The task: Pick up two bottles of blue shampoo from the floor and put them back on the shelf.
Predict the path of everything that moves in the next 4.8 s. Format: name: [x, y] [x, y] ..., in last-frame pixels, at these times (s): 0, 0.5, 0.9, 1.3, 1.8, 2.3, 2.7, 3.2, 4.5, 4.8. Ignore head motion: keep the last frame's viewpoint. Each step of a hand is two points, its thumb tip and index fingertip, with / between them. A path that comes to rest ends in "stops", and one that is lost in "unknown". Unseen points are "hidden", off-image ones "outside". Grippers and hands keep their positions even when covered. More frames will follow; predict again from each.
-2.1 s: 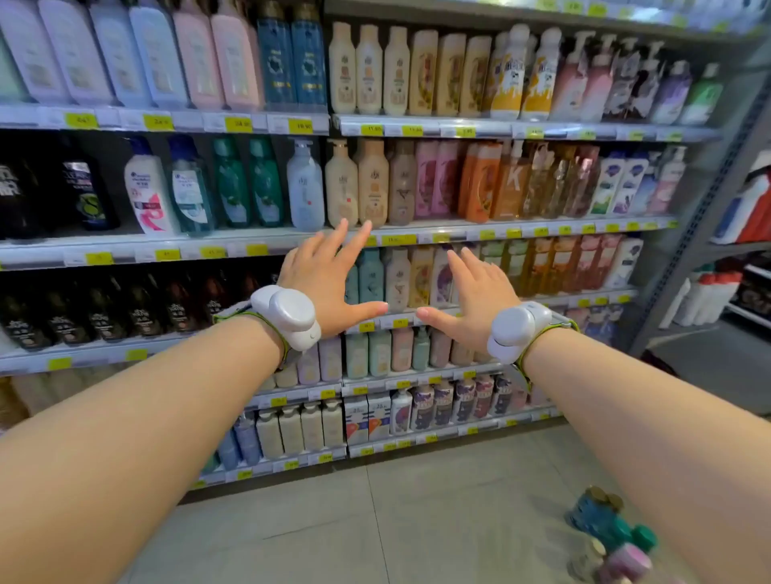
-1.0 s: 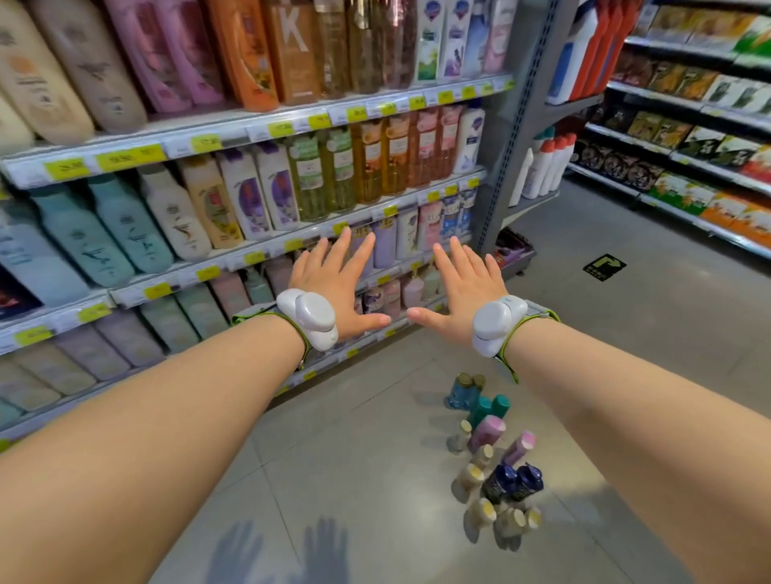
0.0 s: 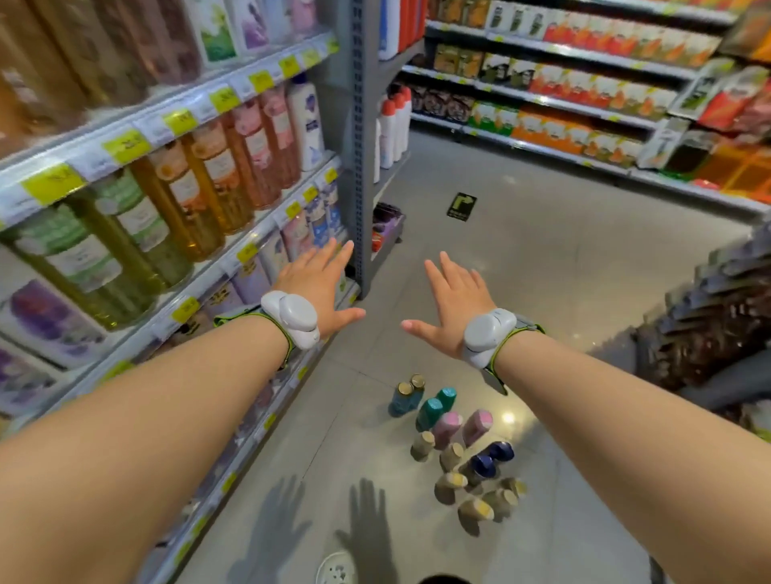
blue shampoo bottle with gold cap: [401, 399] [401, 399] [401, 399] [401, 399] [401, 399] [401, 399] [405, 395] [377, 394] [362, 406] [363, 407]
blue shampoo bottle with gold cap: [414, 390] [414, 390] [414, 390] [414, 390] [414, 390] [414, 390] [416, 386] [400, 397] [389, 417] [389, 415]
left hand: [369, 307]/[352, 235] [407, 300]/[406, 259] [402, 288]/[400, 259] [399, 325]/[403, 302] [397, 383]/[403, 359] [405, 398]/[407, 376] [403, 393]/[404, 383] [375, 393]/[375, 381] [363, 410]/[361, 388] [365, 410]/[363, 395]
right hand: [403, 319]/[430, 256] [447, 315]/[473, 271] [445, 294]/[466, 264] [428, 338]/[450, 312] [423, 385]/[432, 360] [416, 393]/[416, 369] [415, 393]/[415, 371] [405, 398]/[401, 380] [378, 418]/[389, 411] [377, 414]/[386, 408]

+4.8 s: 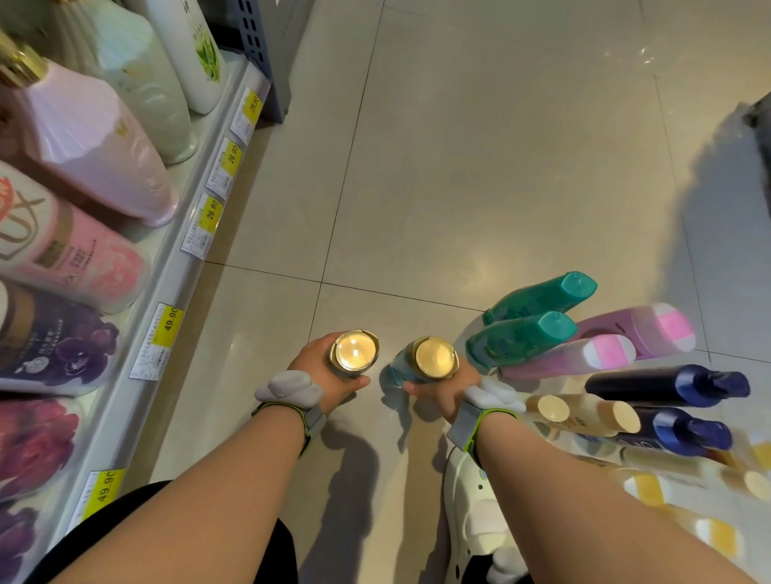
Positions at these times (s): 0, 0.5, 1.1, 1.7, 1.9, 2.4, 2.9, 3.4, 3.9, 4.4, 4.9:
blue shampoo bottle with gold cap: [353, 356] [351, 362] [379, 371] [572, 229] hidden hidden hidden hidden hidden hidden hidden
blue shampoo bottle with gold cap: [420, 364] [434, 385] [461, 371] [570, 301] [768, 208] hidden hidden hidden hidden hidden hidden
left hand: [370, 378]/[351, 338] [373, 377]/[357, 353] [408, 287]/[389, 316] [493, 234]/[465, 240] [586, 124]/[538, 157] unknown
right hand: [408, 384]/[420, 357] [423, 383]/[422, 362] [449, 315]/[425, 322] [513, 274]/[508, 270] [635, 199]/[625, 196] unknown

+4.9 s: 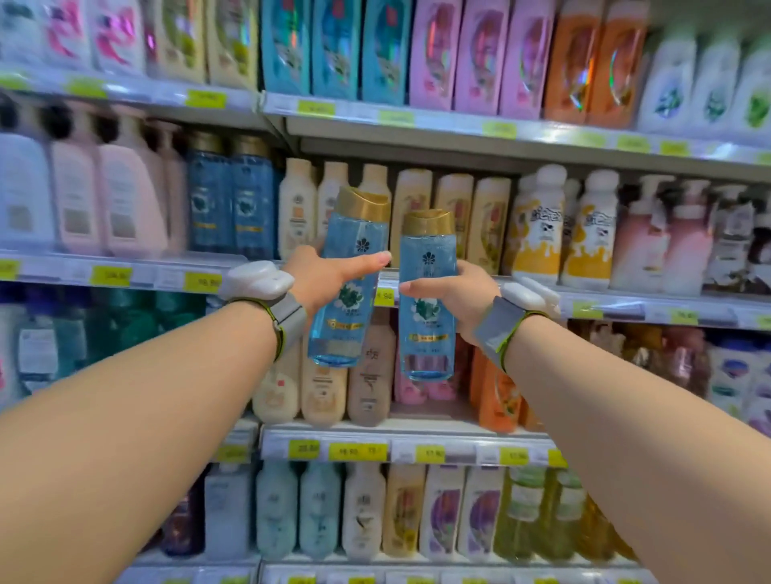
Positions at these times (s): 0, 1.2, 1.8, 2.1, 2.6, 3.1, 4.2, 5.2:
blue shampoo bottle with gold cap: [348, 278] [244, 196] [238, 202] [238, 204] [242, 202] [229, 198] [196, 191] [193, 191]
blue shampoo bottle with gold cap: [426, 296] [305, 201] [304, 206] [305, 210] [308, 207] [293, 204] [248, 202] [246, 201]
left hand: [399, 250]/[359, 250] [272, 199]/[258, 173] [267, 185]/[249, 182] [267, 178]/[253, 189] [266, 238]/[200, 202] [248, 233]/[194, 198] [216, 237]/[162, 188] [208, 235]/[157, 191]
right hand: [401, 289]/[407, 273] [277, 213]/[291, 181] [276, 187]/[286, 184] [264, 183]/[292, 191] [278, 242]/[305, 218] [263, 238]/[286, 215] [239, 248]/[243, 230] [235, 245]/[243, 228]

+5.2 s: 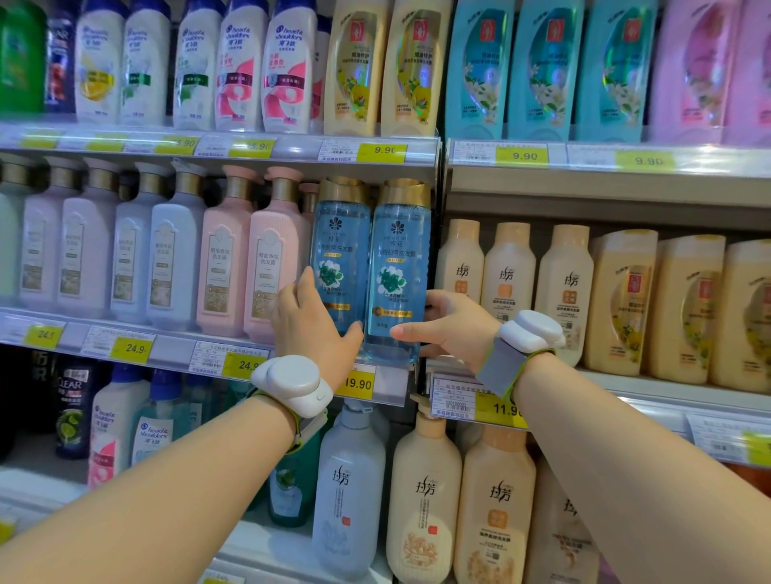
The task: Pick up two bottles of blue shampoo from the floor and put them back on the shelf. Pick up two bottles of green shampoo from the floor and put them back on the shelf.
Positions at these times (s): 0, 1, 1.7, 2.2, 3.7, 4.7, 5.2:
left hand: [355, 315]/[303, 260] [367, 388]/[343, 320] outside/[528, 538] outside unknown
right hand: [389, 330]/[394, 305] [389, 394]/[447, 319] outside unknown

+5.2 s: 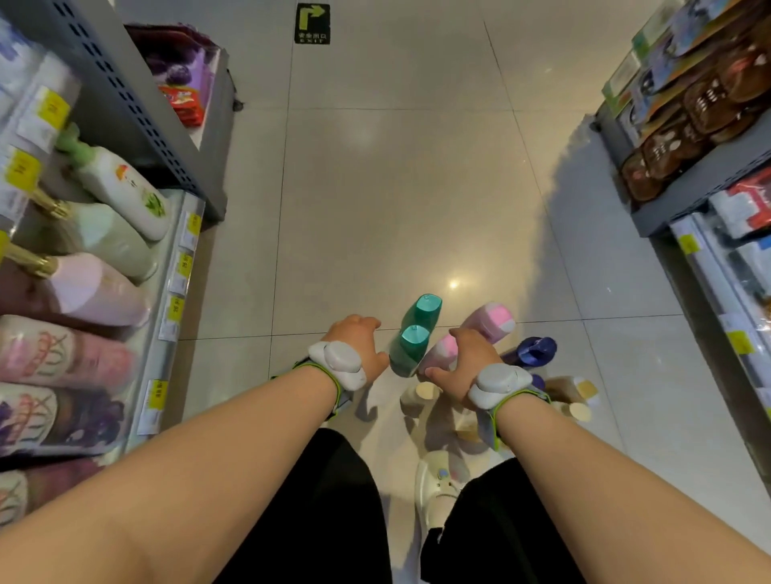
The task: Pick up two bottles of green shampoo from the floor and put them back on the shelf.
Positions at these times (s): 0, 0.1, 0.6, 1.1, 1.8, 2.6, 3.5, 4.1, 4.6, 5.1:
green shampoo bottle: [410, 348] [410, 348] [410, 348] [403, 352] [371, 354] [346, 373] [329, 372] [318, 374] [315, 372] [296, 377]
green shampoo bottle: [423, 313] [423, 313] [423, 313] [423, 313] [423, 313] [413, 323] [393, 338] [356, 380] [365, 376] [369, 374]
left hand: [388, 351]/[374, 318] [383, 356]/[370, 323] [361, 358]/[351, 329] [353, 378]/[346, 349] [371, 397]/[347, 334] [363, 393]/[343, 371] [345, 386]/[325, 368] [333, 388]/[316, 374] [332, 384]/[316, 373] [313, 388]/[294, 375]
right hand: [426, 368]/[446, 341] [418, 370]/[439, 337] [405, 354]/[411, 314] [410, 358]/[403, 328] [390, 353]/[375, 330] [412, 342]/[418, 294] [399, 326]/[395, 311] [362, 372]/[354, 355] [353, 396]/[382, 361] [357, 394]/[373, 366]

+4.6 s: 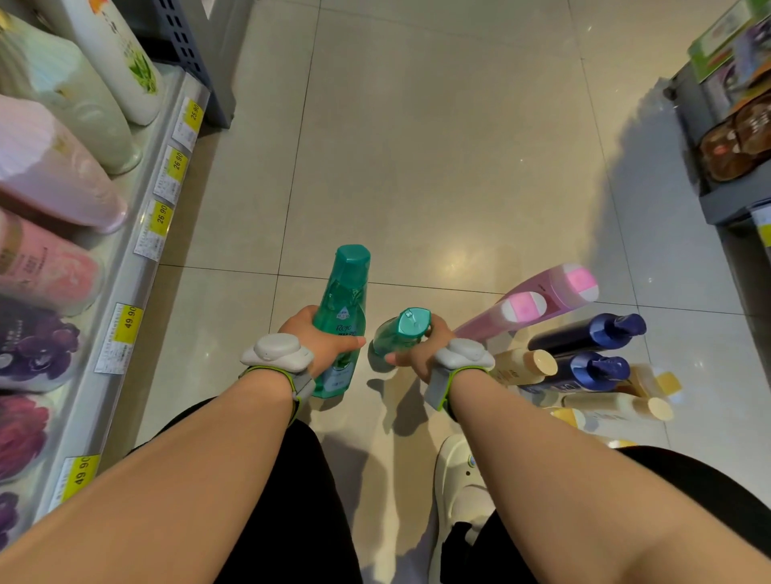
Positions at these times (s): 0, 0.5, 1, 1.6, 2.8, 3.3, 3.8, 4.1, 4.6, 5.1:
green shampoo bottle: [337, 321] [313, 325] [311, 326] [349, 321] hidden hidden hidden hidden hidden hidden
green shampoo bottle: [400, 334] [401, 333] [397, 332] [428, 330] hidden hidden hidden hidden hidden hidden
left hand: [367, 336]/[344, 320] [340, 339]/[314, 319] [340, 339]/[312, 320] [372, 328]/[360, 317] unknown
right hand: [389, 356]/[423, 317] [387, 355]/[407, 324] [382, 336]/[394, 320] [412, 313]/[405, 320] unknown

